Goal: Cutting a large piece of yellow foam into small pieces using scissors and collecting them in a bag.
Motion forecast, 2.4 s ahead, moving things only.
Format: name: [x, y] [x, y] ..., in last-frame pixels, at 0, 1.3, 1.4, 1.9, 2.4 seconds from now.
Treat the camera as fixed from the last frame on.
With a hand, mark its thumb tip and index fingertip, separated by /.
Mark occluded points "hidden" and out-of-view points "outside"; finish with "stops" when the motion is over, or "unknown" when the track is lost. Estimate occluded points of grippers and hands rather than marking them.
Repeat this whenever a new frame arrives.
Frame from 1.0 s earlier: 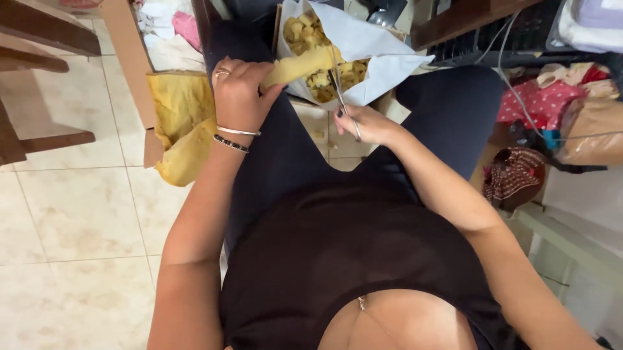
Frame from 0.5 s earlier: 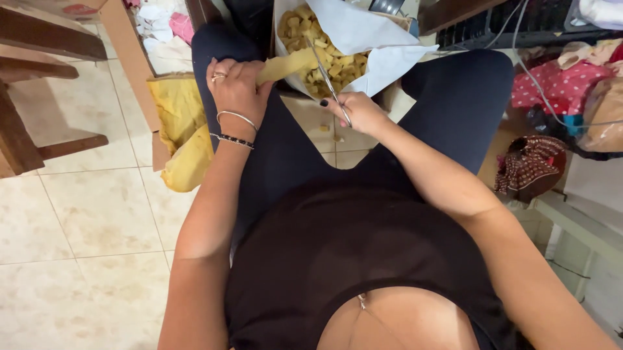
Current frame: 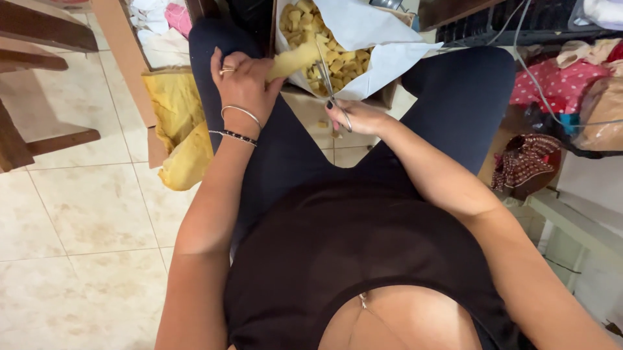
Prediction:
yellow foam strip: [293, 60] [299, 63] [298, 62] [307, 64] [309, 62]
left hand: [279, 78]/[271, 71] [292, 79]/[274, 75] [292, 77]/[274, 72] [300, 79]/[285, 74] [307, 77]/[289, 69]

